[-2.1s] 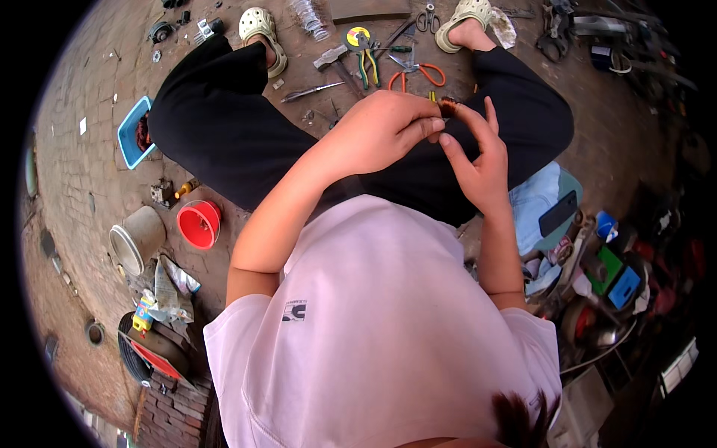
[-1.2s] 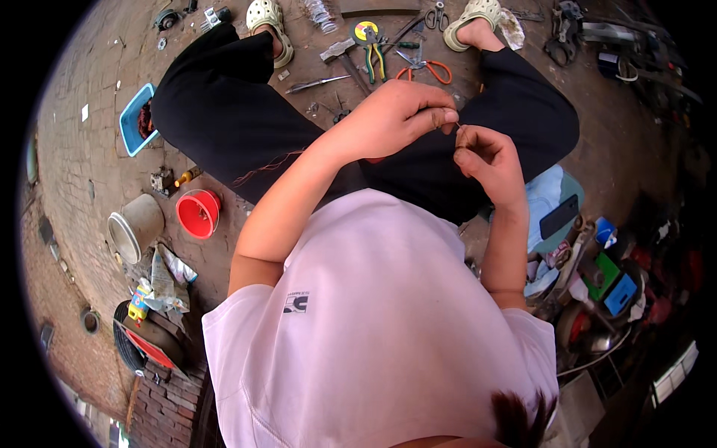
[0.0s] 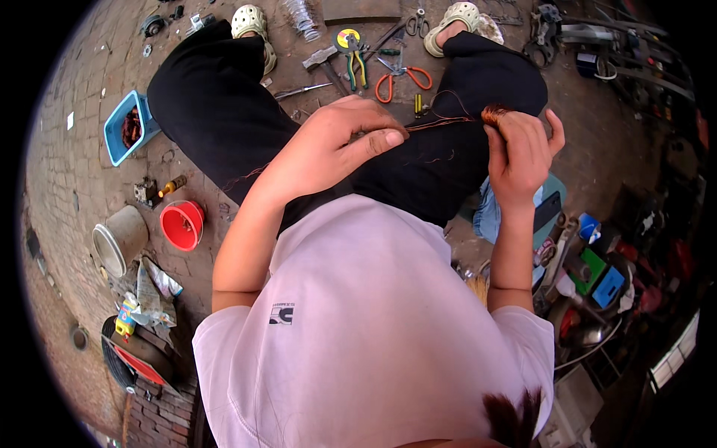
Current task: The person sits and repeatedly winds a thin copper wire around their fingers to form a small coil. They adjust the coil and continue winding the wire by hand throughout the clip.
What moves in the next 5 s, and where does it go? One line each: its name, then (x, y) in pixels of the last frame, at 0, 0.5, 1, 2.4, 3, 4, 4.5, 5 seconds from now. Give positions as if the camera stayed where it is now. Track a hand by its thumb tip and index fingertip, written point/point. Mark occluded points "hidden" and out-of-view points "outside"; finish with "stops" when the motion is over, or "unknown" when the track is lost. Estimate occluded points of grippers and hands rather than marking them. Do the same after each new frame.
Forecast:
thin copper wire coil: (491, 114) (464, 126) (470, 123) (480, 124) (564, 126) (565, 134) (577, 148) (575, 152)
left hand: (395, 135)/(397, 127) (406, 78)/(421, 82) (430, 122)/(438, 114) (399, 123)/(403, 114) (170, 149)/(183, 145) (458, 135)/(458, 130) (469, 143)/(474, 140) (477, 155)/(484, 143)
right hand: (488, 124)/(496, 119) (460, 138)/(469, 129) (464, 133)/(475, 125) (477, 131)/(487, 124) (561, 130)/(563, 126) (559, 136)/(562, 133) (568, 150)/(571, 145) (564, 152)/(567, 148)

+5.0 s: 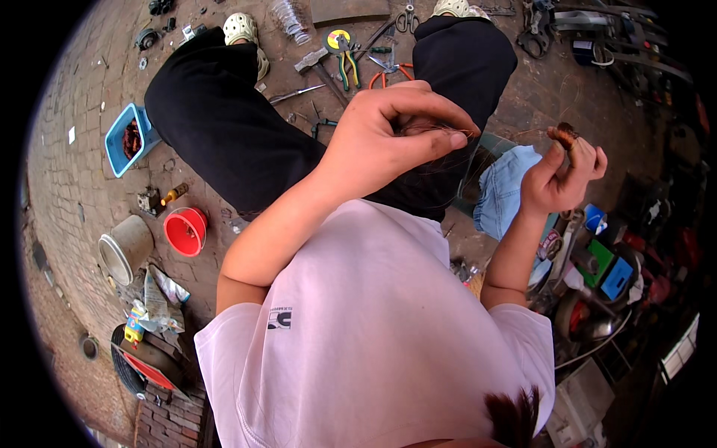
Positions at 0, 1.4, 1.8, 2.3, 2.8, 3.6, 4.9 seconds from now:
thin copper wire coil: (566, 134) (570, 122) (569, 122) (559, 120) (536, 114) (535, 114) (582, 110)
left hand: (458, 145)/(465, 132) (447, 141)/(467, 136) (449, 134)/(445, 121) (435, 111)/(431, 102) (400, 127)/(395, 122) (297, 91)/(304, 106) (110, 103)/(108, 98)
right hand: (555, 136)/(559, 132) (560, 123)/(566, 122) (560, 124)/(566, 123) (549, 123)/(555, 122) (526, 118)/(533, 116) (537, 120)/(540, 117) (593, 120)/(596, 115)

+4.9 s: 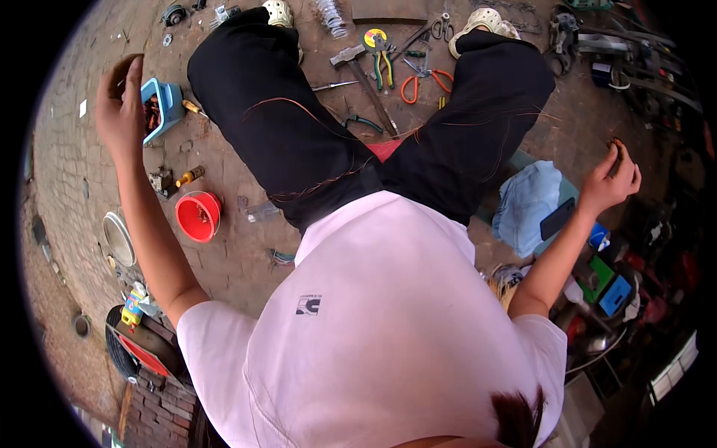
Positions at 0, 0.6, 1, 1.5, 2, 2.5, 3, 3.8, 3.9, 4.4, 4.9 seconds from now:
thin copper wire coil: (616, 143) (620, 139) (622, 132) (623, 113) (628, 90) (628, 110) (628, 112) (634, 139) (633, 140) (642, 147) (630, 101)
left hand: (143, 67)/(140, 63) (390, 139)/(393, 135) (188, 169)/(195, 168) (145, 237)/(150, 236) (172, 205)/(163, 191) (322, 194)/(322, 181) (338, 188)/(339, 179) (283, 190)/(284, 179) (270, 190)/(271, 180) (177, 211)/(184, 209) (177, 215)/(178, 212)
right hand: (613, 146)/(616, 142) (617, 140)/(620, 136) (622, 132)/(625, 128) (628, 116)/(630, 111) (626, 94)/(629, 89) (633, 110)/(635, 106) (632, 112)/(634, 108) (639, 138)/(642, 135) (638, 138)/(640, 136) (645, 143)/(649, 142) (633, 105)/(635, 102)

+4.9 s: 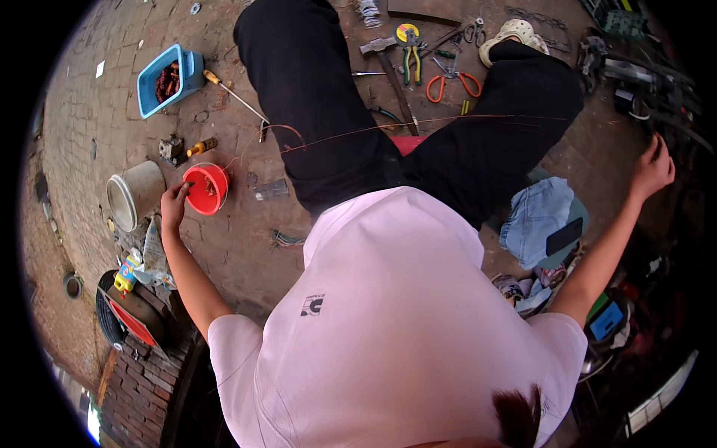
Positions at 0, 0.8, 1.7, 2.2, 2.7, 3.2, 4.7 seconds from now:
thin copper wire coil: (655, 136) (644, 137) (659, 159) (636, 139) (630, 138) (628, 141) (598, 152)
left hand: (186, 180)/(188, 178) (606, 126)/(600, 118) (241, 31)/(253, 71) (195, 150)/(215, 154) (159, 150)/(181, 166) (225, 103)/(234, 102) (543, 144)/(560, 142)
right hand: (654, 140)/(657, 137) (637, 141)/(647, 141) (633, 152)/(638, 150) (618, 138)/(624, 138) (612, 137)/(617, 135) (615, 140)/(623, 141) (575, 155)/(591, 157)

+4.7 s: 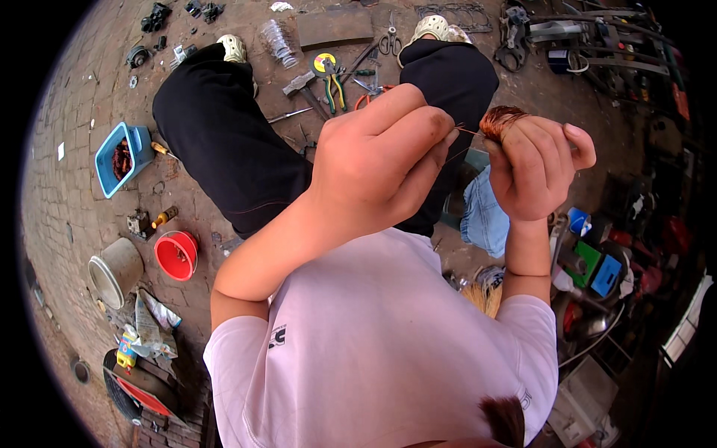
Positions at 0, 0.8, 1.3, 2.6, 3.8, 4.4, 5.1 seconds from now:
thin copper wire coil: (500, 121) (460, 129) (444, 88) (439, 133) (414, 110) (429, 129) (417, 139)
left hand: (433, 137)/(447, 128) (415, 88)/(414, 112) (419, 121)/(416, 125) (412, 105)/(406, 114) (400, 124)/(390, 126) (408, 126)/(398, 148) (398, 146)/(392, 134)
right hand: (478, 133)/(495, 128) (459, 147)/(455, 135) (429, 142)/(436, 91) (436, 153)/(432, 125) (414, 126)/(416, 111) (449, 127)/(429, 122) (420, 142)/(424, 139)

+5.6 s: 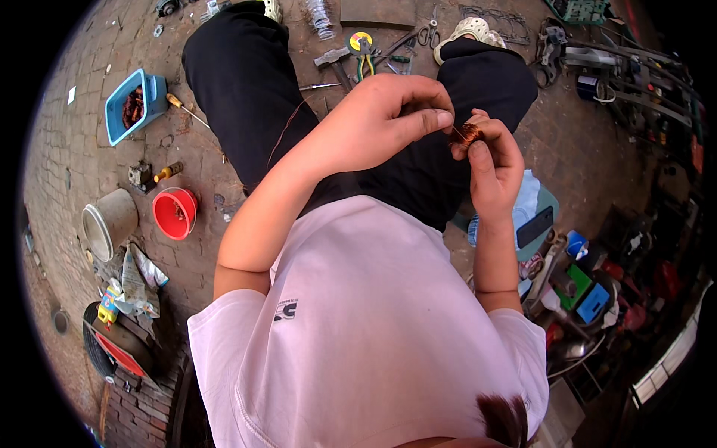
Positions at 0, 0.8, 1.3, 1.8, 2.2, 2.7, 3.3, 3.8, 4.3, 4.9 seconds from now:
thin copper wire coil: (469, 134) (466, 129) (463, 131) (485, 141) (492, 145) (487, 155) (509, 176) (557, 142) (528, 134) (505, 112)
left hand: (447, 122)/(445, 118) (449, 125)/(453, 112) (455, 113)/(444, 105) (451, 118)/(450, 114) (452, 118)/(447, 103) (463, 129)/(457, 115) (423, 92)/(419, 102) (215, 102)/(225, 116) (153, 149)/(148, 161) (172, 192)/(170, 202)
right hand: (473, 143)/(465, 140) (478, 125)/(455, 128) (481, 128)/(456, 130) (504, 135)/(489, 134) (512, 140)/(494, 134) (500, 154)/(489, 159) (533, 174)/(517, 180) (572, 141)/(563, 149) (559, 121)/(551, 134) (537, 100)/(527, 108)

